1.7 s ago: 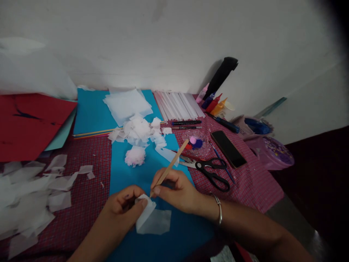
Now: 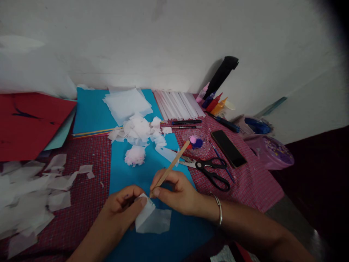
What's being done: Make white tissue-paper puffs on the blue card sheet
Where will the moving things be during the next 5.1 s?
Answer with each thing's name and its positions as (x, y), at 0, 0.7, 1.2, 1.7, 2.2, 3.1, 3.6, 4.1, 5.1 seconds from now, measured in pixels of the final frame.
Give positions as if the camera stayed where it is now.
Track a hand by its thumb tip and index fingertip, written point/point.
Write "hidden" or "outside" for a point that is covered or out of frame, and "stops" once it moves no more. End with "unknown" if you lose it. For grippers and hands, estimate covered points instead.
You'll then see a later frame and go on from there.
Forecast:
white tissue-paper strip: (149, 216) (151, 217) (143, 194) (142, 199) (140, 197) (122, 179) (150, 239) outside outside
tan stick-like tweezers: (171, 167) (174, 167) (154, 157) hidden hidden hidden hidden hidden (176, 251)
left hand: (148, 196)/(143, 209) (153, 199)/(147, 207) (137, 191)/(136, 186) (142, 188)/(137, 192) (133, 182)/(134, 188) (97, 178)/(87, 164) (160, 242)/(162, 230) outside outside
right hand: (153, 192)/(153, 193) (155, 189)/(154, 188) (160, 182)/(153, 187) (150, 210)/(149, 197) (150, 215)/(155, 205) (155, 189)/(160, 202) (164, 258)/(173, 244) outside outside

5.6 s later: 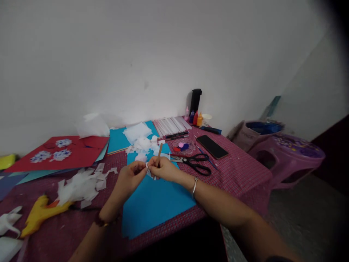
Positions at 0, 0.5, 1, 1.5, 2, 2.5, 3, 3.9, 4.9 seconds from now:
white tissue-paper strip: (149, 170) (148, 177) (147, 179) (147, 175) (149, 178) (148, 178) (149, 181) (148, 182) (151, 183)
tan stick-like tweezers: (159, 154) (153, 164) (154, 167) (158, 162) (163, 164) (161, 167) (162, 163) (161, 167) (162, 164)
left hand: (148, 170)/(147, 171) (148, 174)/(147, 175) (148, 173)/(145, 176) (145, 176)/(144, 179) (147, 175)/(144, 180) (145, 178)/(144, 180) (147, 180)/(146, 182) (147, 180)/(147, 185) (148, 179)/(146, 186)
right hand: (148, 170)/(149, 169) (151, 174)/(150, 176) (150, 175)/(148, 177) (148, 175)/(147, 177) (149, 176)/(148, 177) (149, 178)/(148, 178) stops

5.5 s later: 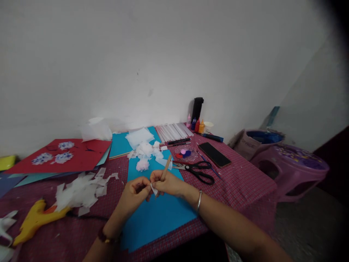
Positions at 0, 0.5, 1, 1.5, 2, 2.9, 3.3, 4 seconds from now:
left hand: (152, 187)/(150, 192) (151, 185)/(148, 190) (151, 187)/(149, 192) (151, 188)/(149, 192) (151, 187)/(149, 192) (151, 189)/(151, 193) (151, 186)/(147, 192) (148, 179)/(143, 185)

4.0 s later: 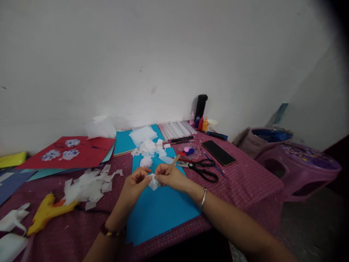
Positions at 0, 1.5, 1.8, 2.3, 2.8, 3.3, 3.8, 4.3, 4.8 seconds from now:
white tissue-paper strip: (154, 183) (155, 187) (156, 186) (157, 185) (158, 188) (158, 189) (159, 191) (159, 190) (158, 186)
left hand: (151, 176)/(147, 182) (153, 176)/(150, 174) (153, 176)/(147, 179) (156, 179)/(154, 183) (154, 178)/(152, 182) (154, 179)/(152, 183) (154, 179)/(152, 184) (152, 180)/(152, 184) (148, 175)/(149, 180)

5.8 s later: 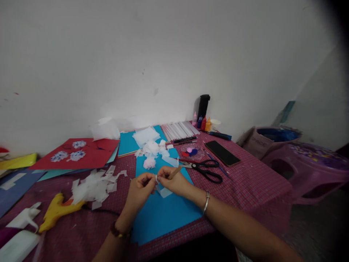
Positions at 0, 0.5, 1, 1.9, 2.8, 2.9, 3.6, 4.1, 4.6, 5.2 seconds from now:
tan stick-like tweezers: (174, 173) (174, 173) (170, 180) (170, 180) (173, 176) (172, 176) (176, 169) (175, 172) (174, 174) (176, 170)

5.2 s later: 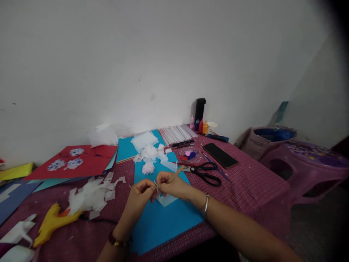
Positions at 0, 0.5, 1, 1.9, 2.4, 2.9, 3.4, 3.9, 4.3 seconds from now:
white tissue-paper strip: (164, 199) (163, 201) (163, 200) (163, 201) (160, 192) (161, 191) (148, 199) (147, 196) (148, 195)
left hand: (155, 187)/(154, 191) (157, 190)/(155, 193) (157, 188)/(156, 193) (155, 188)/(153, 192) (149, 190)/(147, 192) (154, 184)/(152, 189) (152, 181)/(150, 185) (147, 178)/(148, 188) (151, 181)/(150, 183)
right hand: (159, 188)/(159, 186) (158, 192)/(158, 190) (156, 190)/(158, 188) (157, 190)/(158, 187) (155, 186)/(158, 185) (156, 183)/(159, 184) (158, 175)/(158, 184) (157, 182)/(159, 184) (157, 184)/(159, 183)

